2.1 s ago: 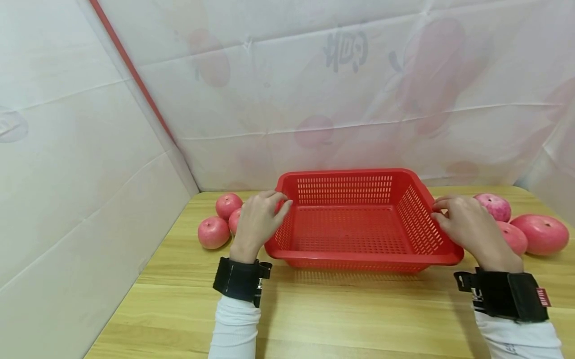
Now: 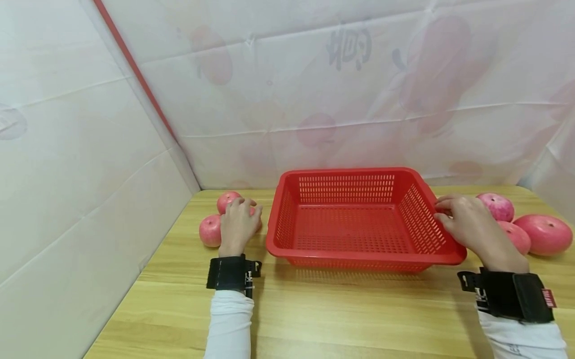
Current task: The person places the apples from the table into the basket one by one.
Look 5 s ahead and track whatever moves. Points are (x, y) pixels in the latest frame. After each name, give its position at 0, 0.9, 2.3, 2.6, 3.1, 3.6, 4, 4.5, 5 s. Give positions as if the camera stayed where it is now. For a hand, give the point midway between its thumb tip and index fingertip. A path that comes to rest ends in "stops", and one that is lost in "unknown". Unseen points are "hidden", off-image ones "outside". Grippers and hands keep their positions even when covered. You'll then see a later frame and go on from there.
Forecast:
left hand: (261, 207) (257, 211) (261, 216) (261, 218) (264, 223) (264, 223) (264, 222) (263, 220) (265, 213)

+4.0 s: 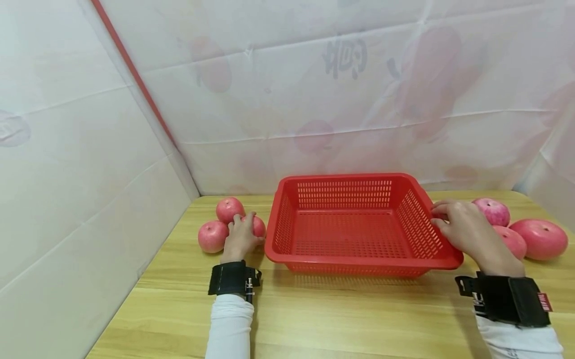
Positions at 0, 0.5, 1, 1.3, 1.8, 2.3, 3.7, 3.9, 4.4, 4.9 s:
pink-red apple: (252, 228) (252, 227) (254, 220) (255, 212) (256, 203) (255, 193) (285, 180) (288, 181) (293, 182) (295, 185)
left hand: (263, 228) (262, 226) (264, 219) (263, 210) (265, 201) (264, 191) (294, 178) (298, 178) (304, 179) (307, 184)

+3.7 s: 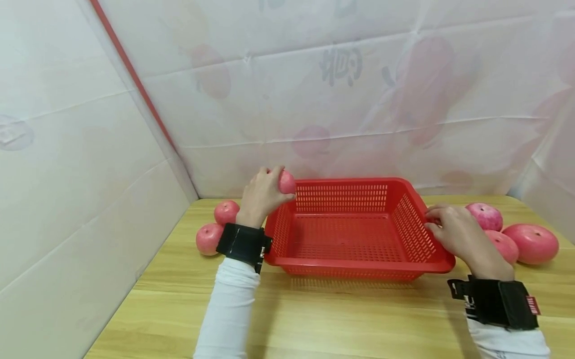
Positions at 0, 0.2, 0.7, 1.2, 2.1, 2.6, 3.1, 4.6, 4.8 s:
pink-red apple: (283, 183) (286, 184) (291, 185) (293, 188) (298, 189) (299, 193) (300, 194) (304, 210) (305, 213)
left hand: (293, 181) (296, 181) (302, 182) (305, 187) (308, 188) (310, 192) (311, 194) (314, 208) (314, 211)

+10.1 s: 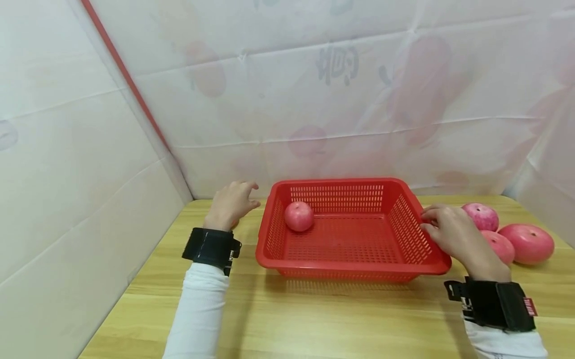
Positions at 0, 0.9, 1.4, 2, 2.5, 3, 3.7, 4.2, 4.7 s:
left hand: (262, 197) (247, 205) (235, 211) (229, 215) (221, 221) (216, 226) (217, 234) (219, 237) (221, 240)

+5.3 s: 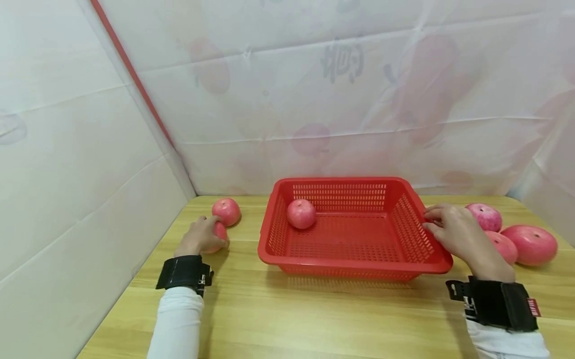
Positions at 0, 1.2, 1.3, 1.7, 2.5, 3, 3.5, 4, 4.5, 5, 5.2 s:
pink-red apple: (212, 236) (214, 224) (214, 224) (218, 222) (234, 201) (247, 192) (259, 191) (265, 190) (271, 190) (280, 189) (284, 189)
left hand: (225, 233) (224, 221) (224, 220) (228, 218) (243, 197) (257, 190) (269, 191) (277, 189) (283, 189) (292, 188) (296, 189)

